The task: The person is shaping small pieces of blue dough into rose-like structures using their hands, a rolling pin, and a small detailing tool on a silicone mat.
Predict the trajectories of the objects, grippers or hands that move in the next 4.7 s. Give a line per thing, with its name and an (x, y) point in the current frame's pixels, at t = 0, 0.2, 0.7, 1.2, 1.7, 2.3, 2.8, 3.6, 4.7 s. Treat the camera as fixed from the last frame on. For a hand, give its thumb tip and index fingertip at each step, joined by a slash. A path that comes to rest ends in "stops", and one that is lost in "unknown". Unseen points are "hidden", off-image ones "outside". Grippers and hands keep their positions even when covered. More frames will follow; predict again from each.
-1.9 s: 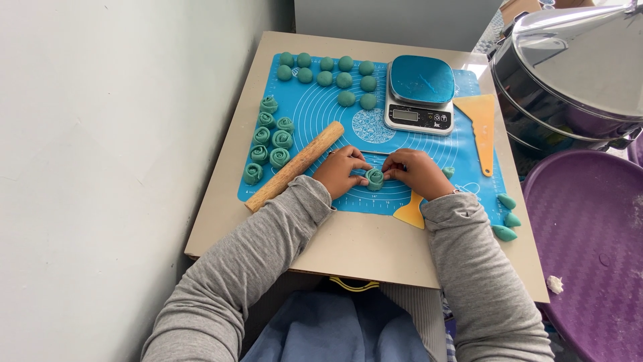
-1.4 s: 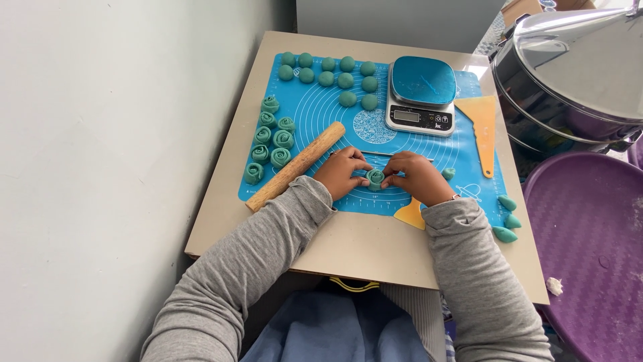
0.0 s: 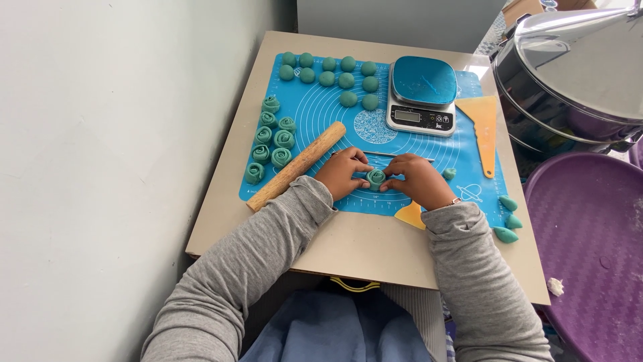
teal dough rose: (376, 179) (376, 178) (375, 179) (375, 178) (376, 180) (388, 174) (379, 164) (381, 159) (376, 161)
left hand: (368, 182)/(371, 169) (366, 182)/(368, 172) (365, 182)/(368, 172) (362, 183)/(366, 172) (359, 177)/(364, 172) (368, 169)/(370, 168) (366, 160)/(375, 152) (381, 176)/(384, 146) (378, 173)/(379, 148)
right hand: (382, 185)/(381, 174) (387, 181)/(385, 173) (386, 176)/(384, 173) (385, 183)/(380, 163) (377, 193)/(368, 168) (385, 190)/(388, 166) (372, 184)/(379, 153) (378, 174)/(384, 147) (380, 171)/(380, 147)

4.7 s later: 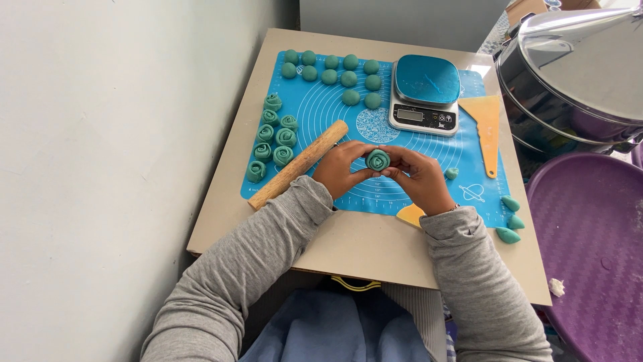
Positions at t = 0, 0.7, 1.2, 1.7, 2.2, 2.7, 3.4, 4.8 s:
teal dough rose: (378, 160) (379, 162) (382, 160) (381, 163) (368, 147) (372, 152) (372, 175) (366, 174)
thin metal detailing tool: (385, 153) (385, 153) (385, 153) (385, 153) (385, 153) (389, 156) (425, 112) (417, 154)
left hand: (380, 172)/(381, 147) (377, 172)/(380, 148) (380, 172)/(381, 147) (373, 167)/(382, 149) (360, 149)/(370, 136) (376, 161)/(379, 138) (376, 188)/(381, 163) (367, 186)/(371, 164)
right hand: (382, 170)/(382, 146) (379, 174)/(380, 145) (380, 172)/(382, 144) (391, 161)/(384, 148) (415, 147)/(414, 139) (412, 157)/(408, 155) (437, 139)/(420, 129) (402, 159)/(409, 155)

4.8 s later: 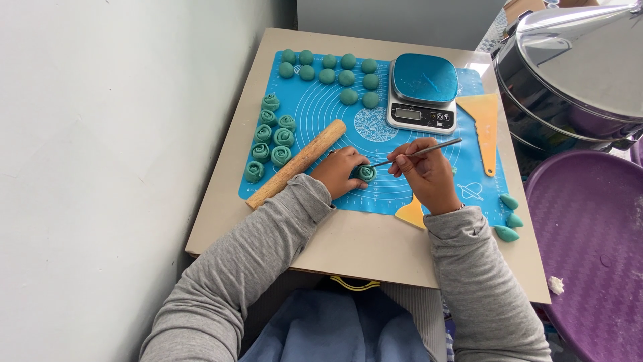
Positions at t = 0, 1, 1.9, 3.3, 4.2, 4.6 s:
thin metal detailing tool: (415, 153) (414, 165) stops
right hand: (400, 157)/(407, 154) (394, 160)/(395, 160) stops

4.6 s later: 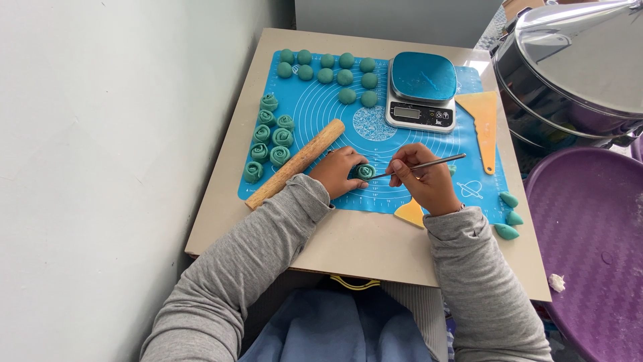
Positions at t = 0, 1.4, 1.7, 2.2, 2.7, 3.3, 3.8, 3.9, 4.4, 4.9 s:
teal dough rose: (365, 172) (365, 173) (364, 173) (364, 173) (364, 173) (365, 174) (366, 175) (367, 176) (366, 177) (365, 156)
thin metal detailing tool: (417, 167) (421, 163) (419, 163) (419, 164) (419, 164) (398, 174) (387, 177) stops
left hand: (366, 184)/(368, 162) (365, 184)/(368, 162) (364, 185)/(368, 163) (364, 185)/(368, 163) (363, 185)/(368, 163) (363, 185)/(368, 163) (362, 185)/(371, 165) (363, 186)/(372, 166) (365, 188)/(374, 167) (373, 170)/(367, 145)
right hand: (394, 161)/(393, 160) (400, 157)/(398, 154) (399, 156)/(397, 155) (398, 157)/(398, 155) (397, 158)/(396, 156) (401, 164)/(386, 157) (401, 170)/(383, 162) (400, 170)/(384, 163) (392, 174)/(377, 158) (387, 168)/(375, 150)

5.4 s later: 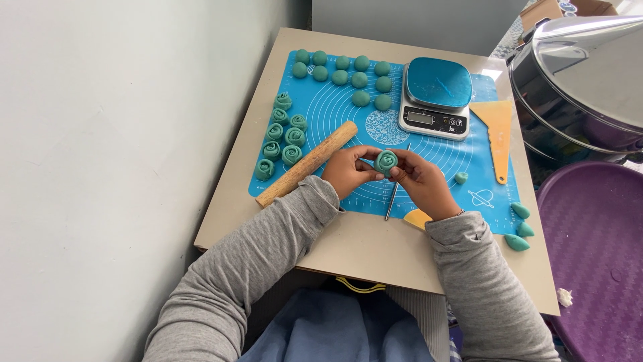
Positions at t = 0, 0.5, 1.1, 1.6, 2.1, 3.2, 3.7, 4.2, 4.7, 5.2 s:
teal dough rose: (386, 162) (386, 161) (388, 163) (388, 163) (388, 165) (388, 165) (386, 164) (349, 106) (304, 91) (300, 101)
left hand: (384, 177)/(384, 151) (386, 176)/(387, 146) (385, 177)/(388, 149) (385, 176)/(388, 149) (384, 177)/(390, 150) (384, 178)/(389, 149) (388, 179)/(389, 147) (359, 125)/(349, 93) (306, 103)/(303, 82) (301, 108)/(296, 93)
right hand: (391, 170)/(389, 151) (385, 181)/(389, 148) (388, 179)/(391, 152) (388, 181)/(391, 153) (391, 180)/(392, 154) (388, 184)/(391, 153) (387, 181)/(390, 151) (390, 174)/(394, 147) stops

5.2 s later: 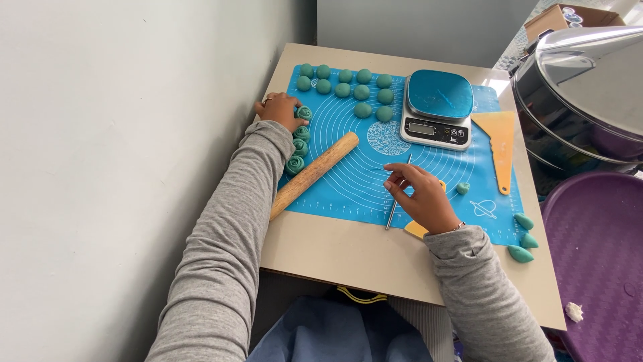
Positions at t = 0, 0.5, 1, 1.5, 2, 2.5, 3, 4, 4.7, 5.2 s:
thin metal detailing tool: (399, 192) (399, 192) (399, 192) (399, 192) (399, 192) (399, 192) (417, 199) (452, 190) (452, 190) hidden
teal dough ball: (363, 111) (363, 111) (363, 111) (363, 111) (363, 111) (363, 111) (365, 110) hidden hidden (389, 179)
left hand: (305, 120)/(300, 106) (308, 119)/(301, 111) (298, 113)/(300, 109) (304, 115)/(301, 109) (308, 107)/(298, 99) (364, 117)/(356, 108) (368, 114)/(360, 102) (374, 124)/(364, 108) (374, 110)/(384, 99) (392, 190)/(404, 171)
right hand: (389, 187)/(385, 168) (388, 188)/(384, 169) (388, 188)/(383, 170) (387, 189)/(382, 172) (390, 185)/(386, 169) (383, 197)/(382, 181) (420, 182)/(407, 170) (396, 170)/(392, 156) (401, 170)/(399, 155) (414, 164)/(411, 151)

